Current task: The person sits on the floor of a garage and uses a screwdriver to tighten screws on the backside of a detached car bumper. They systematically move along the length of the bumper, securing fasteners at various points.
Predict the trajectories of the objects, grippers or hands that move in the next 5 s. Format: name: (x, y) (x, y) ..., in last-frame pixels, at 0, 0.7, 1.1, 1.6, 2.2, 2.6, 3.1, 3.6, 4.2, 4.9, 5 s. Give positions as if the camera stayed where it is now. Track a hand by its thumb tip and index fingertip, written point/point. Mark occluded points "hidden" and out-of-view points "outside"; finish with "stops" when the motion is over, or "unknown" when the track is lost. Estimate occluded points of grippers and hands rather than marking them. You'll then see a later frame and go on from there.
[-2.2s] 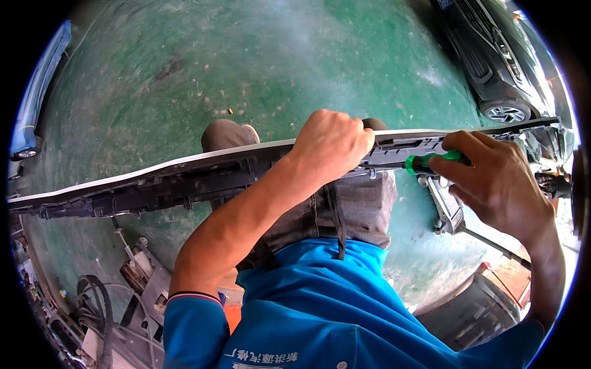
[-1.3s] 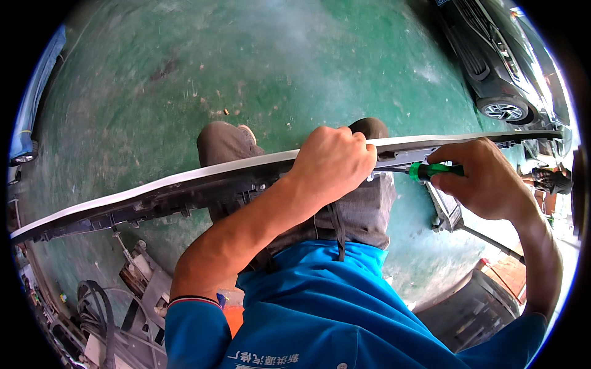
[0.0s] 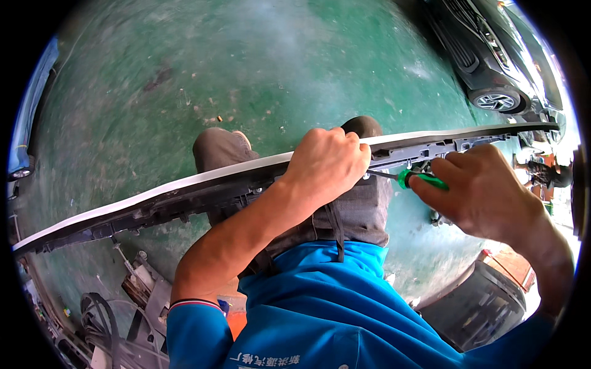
long black and white bumper panel: (263, 176) (262, 174) (263, 172) (265, 172) (261, 173) (262, 172) (260, 173) (260, 170) (366, 156) (250, 177) (234, 185)
green and black screwdriver: (406, 179) (408, 165) (407, 170) (406, 170) (404, 170) (403, 169) (401, 168) (406, 170) (516, 157) (433, 141) (424, 145)
left hand: (351, 156)/(346, 157) (347, 151)/(344, 153) (349, 149)/(344, 151) (348, 151)/(344, 152) (348, 153)/(343, 155) (348, 150)/(343, 153) (347, 152)/(340, 153) (346, 151)/(339, 150) (346, 153)/(334, 149) (355, 163)/(346, 157) (365, 166)/(350, 156)
right hand: (437, 191)/(430, 177) (434, 175)/(433, 168) (433, 187)/(434, 173) (432, 186)/(429, 168) (429, 182)/(427, 166) (429, 181)/(425, 167) (427, 181)/(429, 170) (427, 179)/(429, 167) (494, 173)/(490, 146) (421, 163)/(417, 136) (414, 168)/(410, 142)

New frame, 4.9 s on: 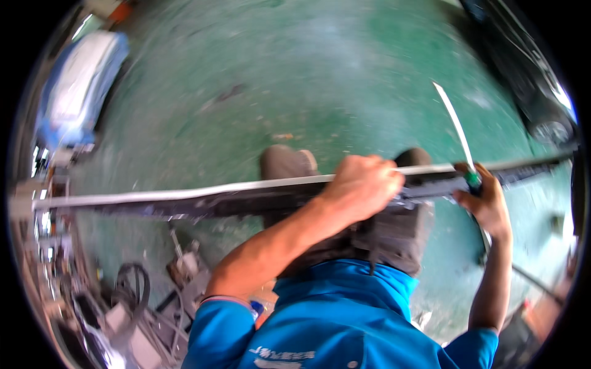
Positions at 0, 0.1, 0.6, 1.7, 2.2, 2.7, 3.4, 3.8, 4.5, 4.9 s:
long black and white bumper panel: (300, 192) (286, 196) (296, 194) (267, 195) stops
small silver screw: hidden hidden hidden (212, 228) hidden hidden (218, 208) stops
left hand: (394, 191)/(385, 184) (403, 194)/(389, 183) (252, 198)/(269, 212) (223, 235)/(225, 222) (222, 229)/(228, 217) (216, 218)/(218, 212) (223, 209)/(223, 207) (226, 211)/(222, 207) stops
right hand: (457, 196)/(457, 168) (451, 200)/(450, 174) (444, 189)/(446, 176) (444, 180)/(447, 172) (445, 181)/(448, 172) (445, 182)/(448, 172) (447, 183)/(449, 173) (447, 185)/(449, 174) stops

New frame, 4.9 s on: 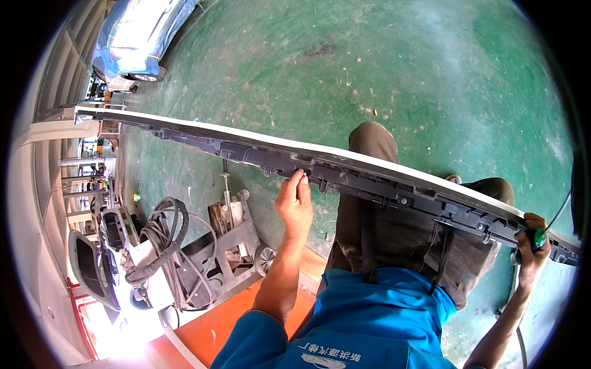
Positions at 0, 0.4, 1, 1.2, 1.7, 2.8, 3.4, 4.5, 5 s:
long black and white bumper panel: (349, 175) (350, 175) (350, 174) (347, 174) (352, 170) (347, 166) (368, 175) (375, 174) (378, 178)
green and black screwdriver: (541, 234) (542, 235) (542, 234) (541, 232) (545, 228) (550, 228) (558, 231) (545, 221) (542, 226)
left hand: (303, 178)/(300, 171) (304, 176)/(300, 169) (282, 176)/(288, 179) (274, 172)/(290, 181) (292, 181)/(301, 176) (302, 155)/(310, 151) (315, 167)/(322, 153) (406, 259)/(411, 257) (370, 223)/(382, 206)
right hand: (521, 239)/(526, 226) (522, 240)/(525, 228) (523, 238)/(526, 227) (523, 235)/(527, 225) (527, 230)/(531, 217) (532, 229)/(535, 217) (542, 236)/(546, 220) (530, 225)/(533, 214) (526, 229)/(532, 216)

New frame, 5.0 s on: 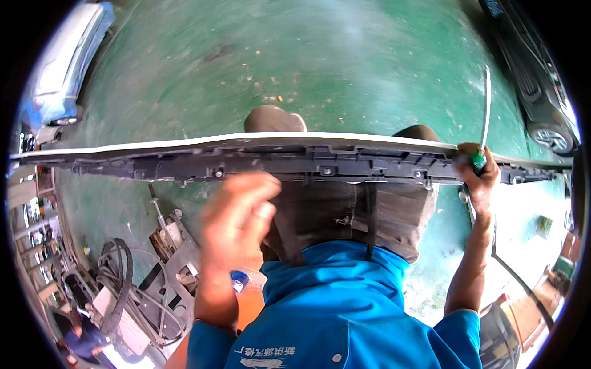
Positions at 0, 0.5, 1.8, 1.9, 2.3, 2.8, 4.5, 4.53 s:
green and black screwdriver: (480, 158) (492, 160) (494, 165) stops
small silver screw: (219, 173) (219, 173) (222, 172) (222, 172) (221, 172) (222, 173) (265, 164) (265, 164)
left hand: (268, 205)/(273, 185) (221, 186)/(210, 179) (223, 178)/(219, 170) (223, 178)/(219, 170) (226, 177)/(217, 171) (225, 177)/(219, 173) (197, 190)/(183, 178) (187, 191)/(170, 179)
right hand: (461, 165)/(464, 151) (474, 169)/(475, 156) (476, 175)/(477, 161) stops

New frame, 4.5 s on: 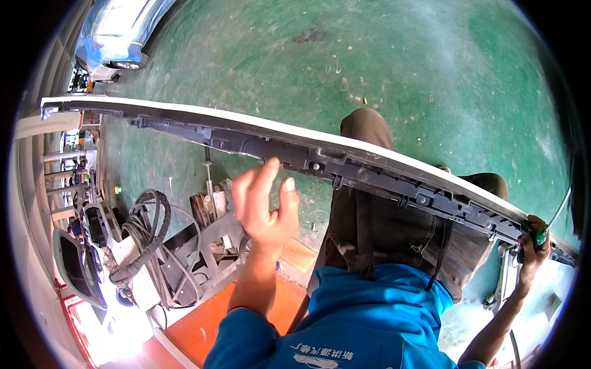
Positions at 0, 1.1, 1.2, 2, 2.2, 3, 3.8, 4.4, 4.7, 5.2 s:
long black and white bumper panel: (362, 171) (398, 173) (396, 174) (378, 167) (376, 168) (375, 170) (376, 169) (372, 172) (374, 171) (375, 167)
green and black screwdriver: (542, 234) (555, 243) (559, 259) (437, 215) (432, 209) (439, 207) (422, 207) (358, 191) (336, 190) (335, 179)
small silver screw: (316, 166) (316, 166) (316, 166) (316, 166) (316, 166) (340, 180) (341, 180) (334, 181) (331, 181) (339, 180)
left hand: (286, 177)/(273, 159) (337, 155)/(340, 135) (339, 155)/(339, 138) (346, 141)/(339, 140) (342, 141)/(338, 140) (341, 142)/(337, 141) (343, 142)/(339, 141) (345, 145)/(339, 143) (346, 144)/(339, 143) (341, 140)/(339, 142)
right hand: (527, 237)/(532, 224) (543, 241)/(552, 228) (548, 255)/(554, 245) (469, 251)/(476, 239) (466, 243)/(471, 229) (473, 240)/(478, 227) (461, 241)/(457, 225) (410, 229)/(380, 184) (372, 220)/(357, 154) (367, 203)/(348, 100)

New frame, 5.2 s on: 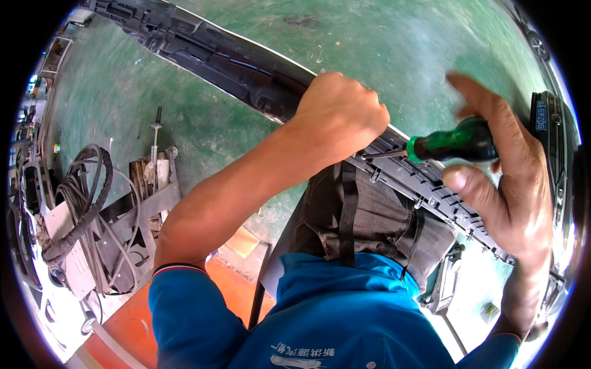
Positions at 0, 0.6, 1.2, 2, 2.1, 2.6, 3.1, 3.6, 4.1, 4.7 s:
green and black screwdriver: (416, 149) (419, 153) (411, 149) (407, 158) (408, 158) (403, 152) (399, 151) (402, 150) (402, 158) (412, 173)
right hand: (444, 177)/(454, 90) (453, 172)/(448, 109) (438, 176)/(446, 113) (440, 177)/(455, 134) (426, 185)/(436, 126) (434, 187)/(441, 134) (423, 163)/(436, 122) (418, 192)/(435, 128) (439, 194)/(439, 151) (446, 206)/(448, 184)

